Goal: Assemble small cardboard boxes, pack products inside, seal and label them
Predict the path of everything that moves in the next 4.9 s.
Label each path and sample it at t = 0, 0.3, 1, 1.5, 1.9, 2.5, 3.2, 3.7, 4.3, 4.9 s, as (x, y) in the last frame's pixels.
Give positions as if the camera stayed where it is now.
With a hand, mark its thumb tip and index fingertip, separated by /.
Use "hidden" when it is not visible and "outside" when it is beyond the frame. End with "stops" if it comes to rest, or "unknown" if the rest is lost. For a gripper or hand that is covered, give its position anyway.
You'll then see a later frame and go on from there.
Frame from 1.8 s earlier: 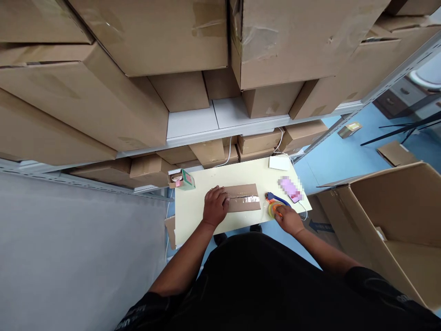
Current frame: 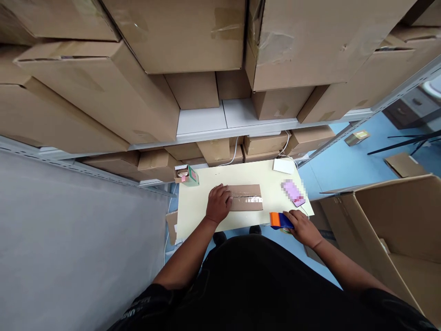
small brown cardboard box: (244, 198) (243, 197) (244, 198) (229, 203) (230, 204) (238, 199) (237, 200) (228, 201) (223, 197) (223, 197)
orange and blue tape dispenser: (281, 221) (288, 232) (288, 197) (250, 197) (262, 186) (262, 174) (235, 181) (234, 189) (232, 191) (230, 191)
left hand: (231, 197)/(232, 194) (231, 197)/(232, 194) (232, 197)/(235, 195) (230, 193)/(235, 178) (232, 199)/(243, 194) (231, 195)/(236, 188) (225, 204)/(231, 196) (222, 201)/(225, 189) (201, 183)/(212, 186) (198, 195)/(198, 199)
right hand: (292, 226)/(283, 213) (299, 237)/(290, 223) (291, 202)/(296, 183) (257, 200)/(261, 175) (267, 191)/(272, 166) (266, 181)/(272, 159) (244, 186)/(247, 169) (244, 192)/(244, 179) (244, 195)/(238, 182) (247, 194)/(239, 182)

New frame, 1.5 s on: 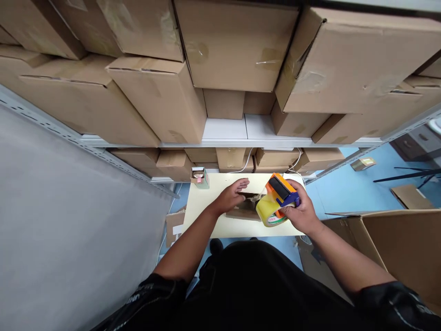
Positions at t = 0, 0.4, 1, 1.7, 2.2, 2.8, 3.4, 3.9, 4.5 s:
orange and blue tape dispenser: (278, 199) (288, 191) (286, 183) (258, 188) (253, 195) (251, 197) stops
left hand: (245, 197)/(251, 183) (251, 202)/(260, 200) (245, 200)/(249, 194) (237, 208)/(243, 202) (234, 205)/(239, 194) (220, 184)/(228, 189) (213, 196)/(211, 200) (214, 204)/(215, 207) (231, 199)/(229, 197)
right hand: (277, 204)/(281, 183) (287, 197)/(292, 176) (284, 189)/(291, 170) (260, 192)/(264, 177) (256, 199)/(258, 186) (256, 202)/(253, 188) stops

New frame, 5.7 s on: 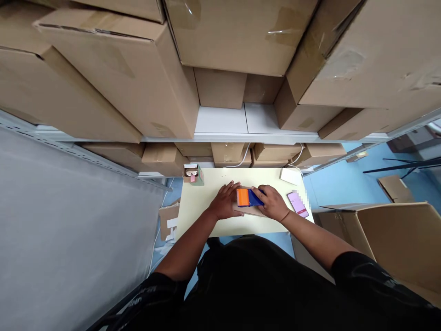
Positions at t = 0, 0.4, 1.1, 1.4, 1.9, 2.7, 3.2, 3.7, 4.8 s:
small brown cardboard box: (245, 202) (250, 203) (250, 207) (254, 206) (260, 202) (262, 202) (260, 202) (259, 201) (252, 202)
orange and blue tape dispenser: (248, 197) (257, 198) (275, 203) (289, 207) (290, 205) (295, 206) (276, 203) (271, 221) (278, 214)
left hand: (241, 217)/(243, 187) (240, 215)/(240, 188) (234, 221)/(233, 194) (235, 220)/(236, 194) (238, 216)/(242, 196) (238, 214)/(246, 196) (238, 214)/(245, 196) (238, 215)/(245, 197) (238, 217)/(235, 193)
right hand: (258, 201)/(251, 187) (266, 203)/(257, 189) (289, 208)/(276, 195) (300, 212)/(289, 199) (301, 210)/(290, 198) (305, 208)/(293, 199) (281, 206)/(275, 201) (278, 226)/(271, 216) (282, 214)/(286, 206)

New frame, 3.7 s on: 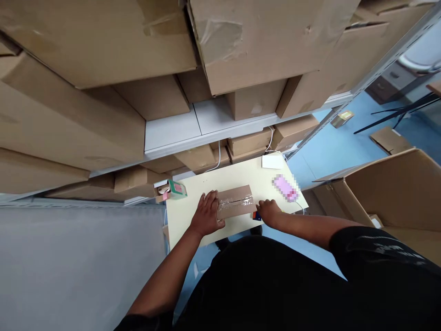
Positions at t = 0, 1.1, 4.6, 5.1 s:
small brown cardboard box: (234, 202) (229, 204) (230, 222) (230, 223)
orange and blue tape dispenser: (257, 215) (265, 205) (270, 208) (270, 208)
left hand: (220, 221)/(222, 201) (219, 223)/(208, 201) (209, 230)/(203, 218) (219, 248)/(205, 236)
right hand: (266, 218)/(258, 210) (269, 204)/(273, 195) unknown

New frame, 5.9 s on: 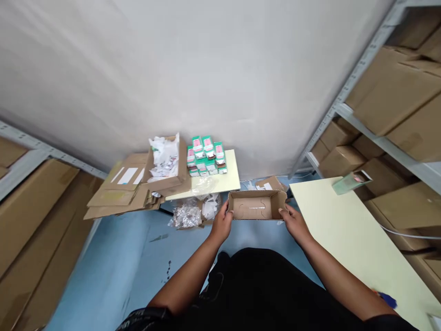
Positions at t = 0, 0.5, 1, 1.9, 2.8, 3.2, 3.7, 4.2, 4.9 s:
small brown cardboard box: (257, 205) (212, 202) (210, 192) (204, 183) (197, 175) (203, 172) (217, 178) (261, 192) (315, 214)
crumpled white paper wad: hidden hidden hidden (171, 163) (193, 177) (193, 173) (207, 177) (252, 189) (307, 204)
left hand: (231, 211)/(232, 199) (174, 204)/(180, 198) (157, 185)/(161, 185) (164, 162)/(166, 162) (169, 167)/(174, 158) (169, 171)/(176, 163) (187, 170)/(194, 163) (238, 179)/(243, 174) (304, 189)/(305, 185)
right hand: (280, 209)/(278, 204) (225, 197)/(226, 201) (219, 178)/(222, 181) (208, 173)/(212, 177) (208, 167)/(210, 172) (211, 168)/(213, 173) (224, 181)/(230, 180) (284, 206)/(282, 200) (348, 242)/(344, 236)

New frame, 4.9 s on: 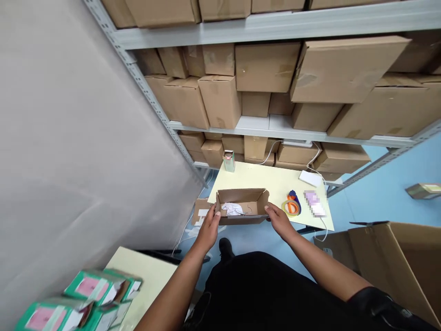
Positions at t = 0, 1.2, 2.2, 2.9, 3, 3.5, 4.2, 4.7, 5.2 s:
small brown cardboard box: (242, 206) (255, 180) stops
small green product carton: (229, 161) (229, 161) (228, 156) (228, 156) (228, 156) (229, 160) (227, 149) (248, 158) (252, 168)
crumpled white paper wad: (232, 209) (248, 180) (248, 181) (248, 181) (248, 181) (248, 181) (248, 181) (248, 181) hidden
left hand: (217, 211)/(216, 203) (240, 177)/(238, 172) (232, 157)/(226, 150) (232, 157)/(226, 149) (232, 157)/(225, 148) (228, 165)/(226, 159) (223, 149)/(222, 146) (245, 159)/(243, 153) (252, 169)/(248, 162)
right hand: (266, 206)/(262, 201) (270, 180)/(270, 179) (277, 181)/(277, 182) (277, 174)/(278, 173) (269, 165)/(268, 165) (234, 162)/(233, 160) (229, 151)/(228, 146) (254, 160)/(251, 152) (257, 171)/(257, 162)

